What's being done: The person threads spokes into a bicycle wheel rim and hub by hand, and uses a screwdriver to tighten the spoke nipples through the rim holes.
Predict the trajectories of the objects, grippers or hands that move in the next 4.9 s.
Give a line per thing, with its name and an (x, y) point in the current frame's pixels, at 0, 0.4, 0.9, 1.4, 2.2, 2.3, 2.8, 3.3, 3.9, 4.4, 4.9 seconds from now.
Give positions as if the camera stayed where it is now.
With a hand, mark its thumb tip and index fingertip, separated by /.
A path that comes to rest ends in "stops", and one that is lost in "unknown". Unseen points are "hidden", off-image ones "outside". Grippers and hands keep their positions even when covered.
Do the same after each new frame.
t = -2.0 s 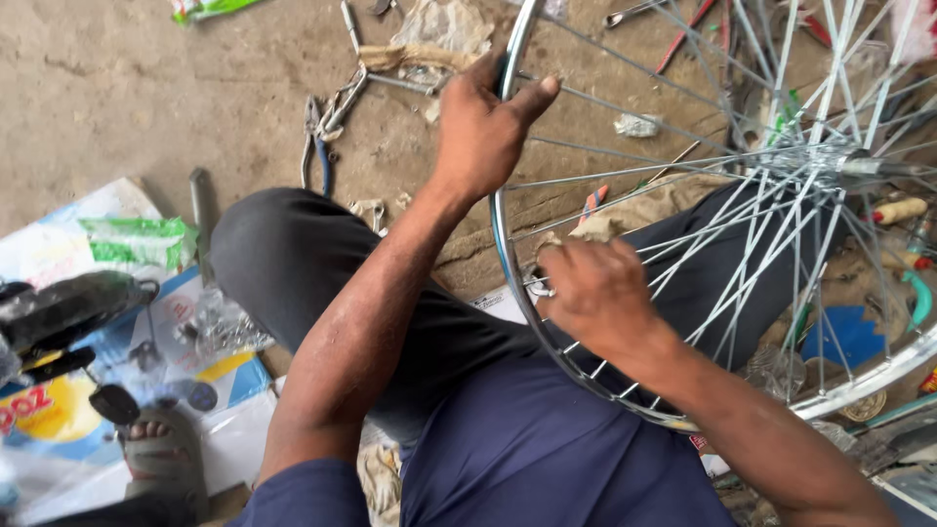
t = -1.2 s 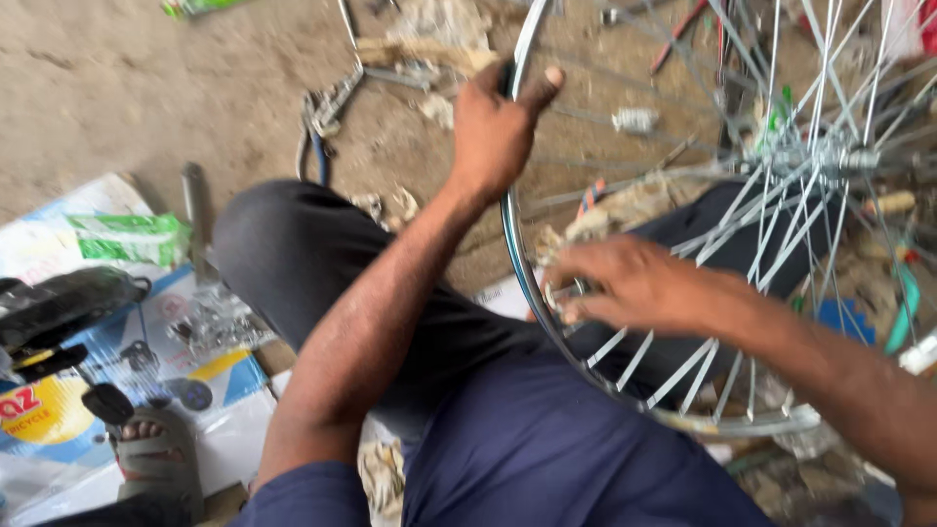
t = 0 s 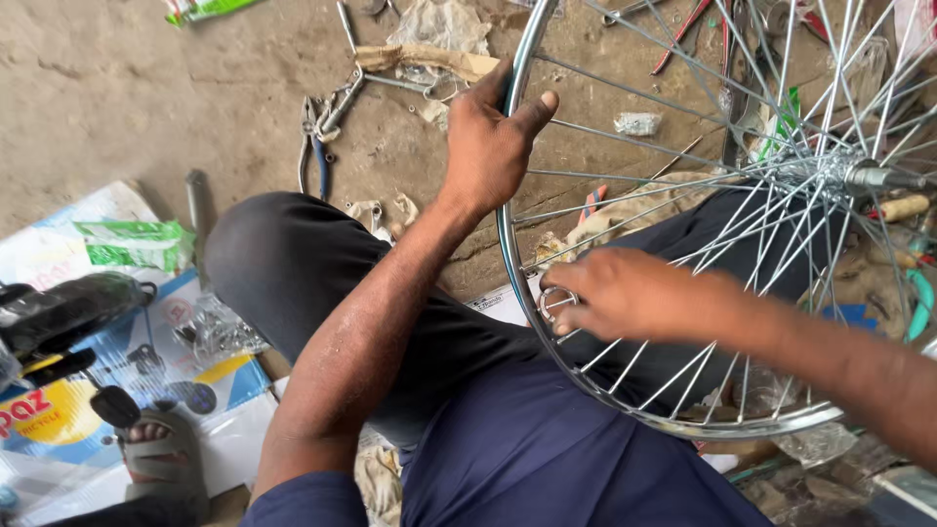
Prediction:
chrome spoked bicycle wheel: (817, 173) (817, 170) (818, 175) (813, 168) (814, 170) (813, 169) (814, 162) (800, 161) (798, 165) (798, 165) (801, 176)
round metal spoke wrench: (558, 305) (557, 311) (556, 308) (555, 305) (554, 303) (556, 300) (568, 297) (538, 260) (539, 294) (528, 299) (539, 298)
left hand: (548, 104)/(525, 57) (551, 102)/(522, 61) (549, 95)/(524, 54) (541, 100)/(519, 62) (544, 98)/(517, 53) (543, 99)/(516, 60) (535, 97)/(506, 66) (526, 104)/(507, 77) (528, 89)/(518, 84) (521, 92)/(508, 66) (533, 102)/(520, 75)
right hand: (564, 323)/(564, 291) (572, 338)/(582, 308) (538, 321)/(545, 315) (563, 324)/(565, 293) (556, 330)/(543, 303) (561, 327)/(553, 289) (571, 311)/(562, 302) (540, 269)/(536, 251) (543, 318)/(533, 276) (536, 319)/(546, 291) (549, 326)/(552, 302)

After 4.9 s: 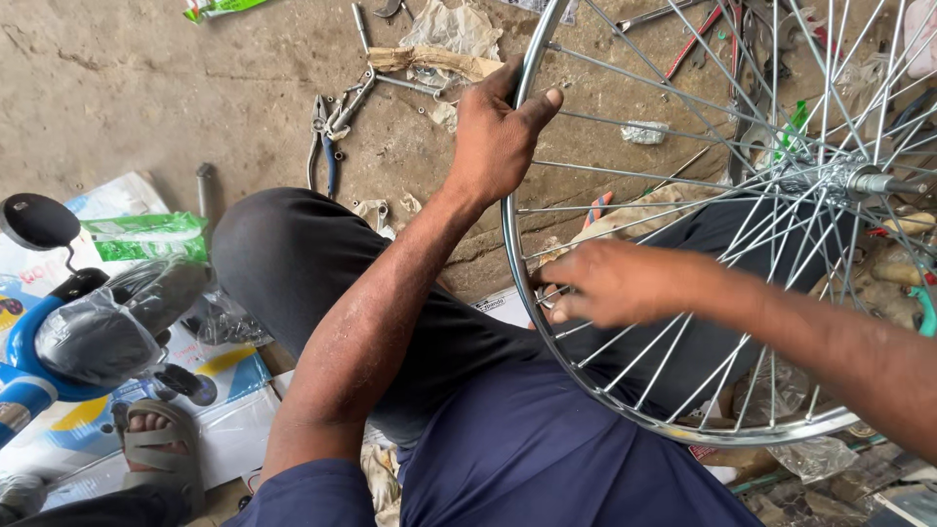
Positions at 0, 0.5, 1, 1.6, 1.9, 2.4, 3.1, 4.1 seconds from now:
left hand: (554, 97)/(542, 70) (558, 97)/(549, 83) (558, 94)/(541, 51) (555, 87)/(547, 77) (544, 92)/(532, 55) (544, 95)/(533, 67) (557, 101)/(536, 63) (548, 69)/(538, 94)
right hand: (560, 321)/(564, 297) (569, 322)/(564, 300) (563, 310)/(561, 289) (568, 318)/(555, 274) (563, 306)/(556, 275) (548, 314)/(551, 270) (560, 323)/(574, 295) (569, 312)/(566, 291)

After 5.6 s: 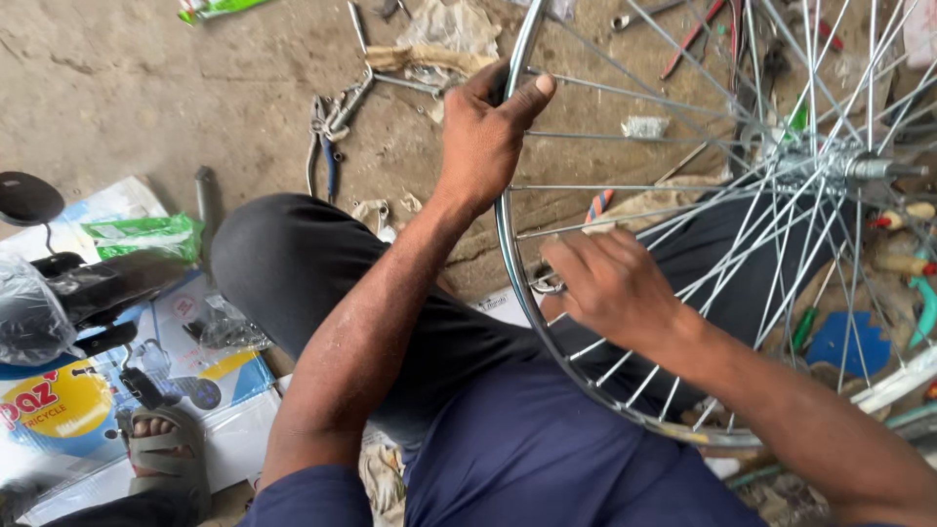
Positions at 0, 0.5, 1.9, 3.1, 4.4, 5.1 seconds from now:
chrome spoked bicycle wheel: (817, 168) (824, 165) (823, 175) (828, 174) (837, 168) (806, 178)
round metal spoke wrench: (546, 278) (548, 277) (541, 284) (557, 274) (544, 274) (567, 332)
left hand: (545, 86)/(533, 101) (546, 89)/(532, 94) (538, 102)/(525, 91) (568, 89)/(536, 54) (547, 100)/(531, 67) (537, 90)/(535, 85)
right hand: (541, 302)/(552, 250) (544, 300)/(568, 279) (554, 301)/(552, 269) (569, 297)/(556, 259) (556, 278)/(546, 256) (586, 341)/(583, 326)

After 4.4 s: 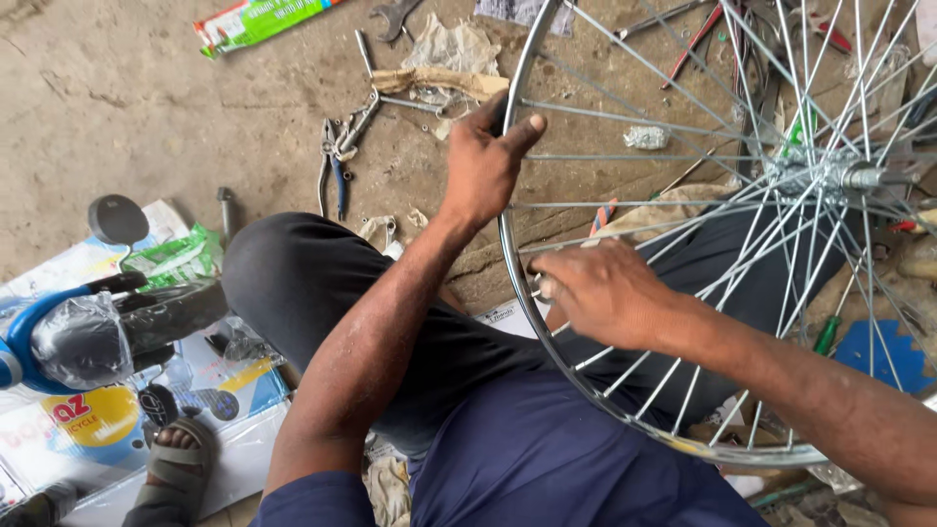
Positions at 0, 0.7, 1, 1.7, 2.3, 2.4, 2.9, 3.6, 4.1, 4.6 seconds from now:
chrome spoked bicycle wheel: (817, 177) (790, 188) (797, 186) (790, 185) (802, 184) (800, 177) (796, 182) (797, 179) (802, 178) (805, 172)
round metal spoke wrench: (542, 285) (565, 342) (567, 292) (545, 314) (542, 314) (542, 313) (540, 310) (540, 323) (581, 279) (540, 283)
left hand: (538, 123)/(524, 94) (530, 114)/(529, 110) (521, 116)/(521, 99) (523, 116)/(511, 89) (530, 112)/(521, 98) (524, 111)/(521, 100) (533, 113)/(508, 78) (531, 113)/(517, 81) (536, 109)/(513, 72) (534, 110)/(518, 82)
right hand: (553, 289)/(544, 268) (583, 350)/(580, 336) (595, 309)/(580, 290) (544, 327)/(542, 294) (561, 335)/(561, 310) (555, 317)/(554, 304) (537, 333)/(561, 305) (542, 309)/(555, 311) (589, 287)/(594, 274) (554, 309)/(542, 289)

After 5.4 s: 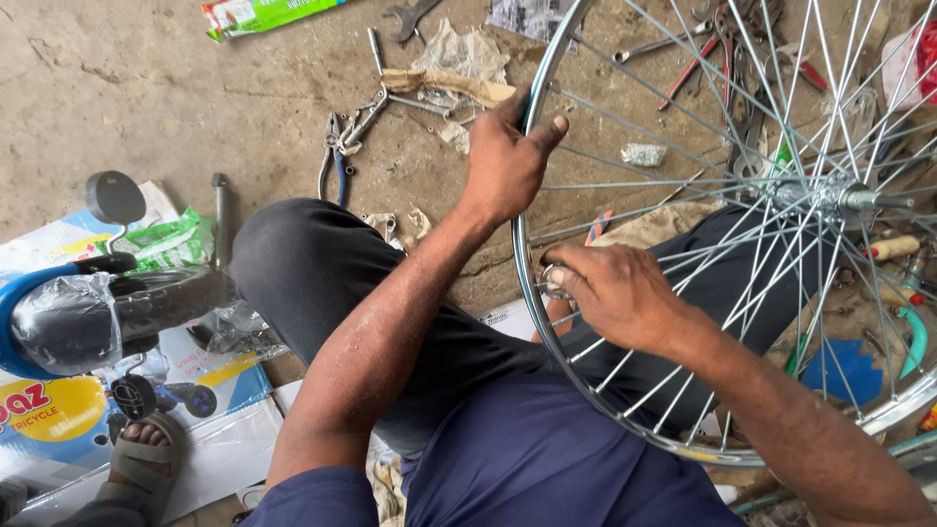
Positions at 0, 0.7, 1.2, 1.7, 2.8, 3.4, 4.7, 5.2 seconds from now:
chrome spoked bicycle wheel: (814, 196) (819, 201) (815, 199) (819, 198) (840, 206) (832, 188) (845, 205) (821, 197)
left hand: (560, 123)/(540, 91) (556, 130)/(537, 100) (559, 126)/(536, 92) (557, 123)/(541, 88) (564, 128)/(540, 85) (552, 122)/(530, 80) (564, 129)/(540, 81) (564, 115)/(531, 72)
right hand: (557, 274)/(553, 258) (567, 311)/(565, 291) (560, 317)/(558, 267) (565, 312)/(567, 295) (574, 301)/(566, 255) (566, 297)/(567, 268) (565, 318)/(563, 272) (590, 289)/(574, 269)

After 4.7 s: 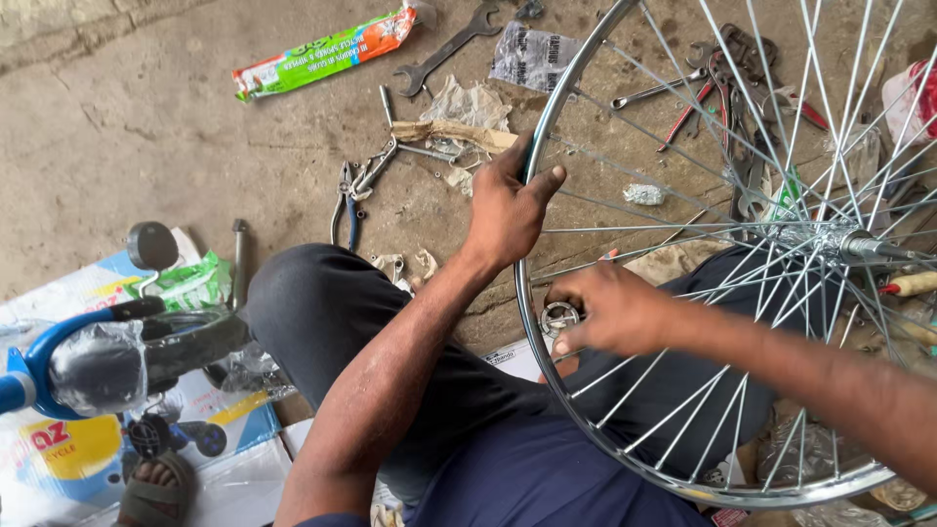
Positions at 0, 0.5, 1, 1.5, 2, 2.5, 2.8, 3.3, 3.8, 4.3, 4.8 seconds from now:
chrome spoked bicycle wheel: (820, 242) (798, 234) (805, 235) (800, 238) (801, 231) (797, 243) (796, 239) (784, 231) (789, 227) stops
round metal spoke wrench: (561, 318) (562, 324) (558, 311) (559, 316) (566, 321) (573, 326) (568, 324) (577, 327) (573, 316) (581, 265) (543, 288)
left hand: (555, 175)/(533, 133) (555, 162)/(524, 125) (553, 170)/(529, 131) (561, 170)/(530, 132) (544, 171)/(526, 134) (580, 180)/(546, 132) (578, 184)/(549, 137) (575, 176)/(541, 127) (556, 177)/(533, 137) (550, 180)/(524, 142) (552, 162)/(539, 170)
right hand: (561, 350)/(561, 306) (584, 322)/(568, 304) (566, 313)/(562, 292) (555, 334)/(548, 292) (523, 361)/(555, 314) (580, 327)/(604, 335) (560, 332)/(561, 364) (571, 357)/(578, 323) (585, 322)/(575, 305) (591, 285)/(590, 270) (543, 298)/(540, 275)

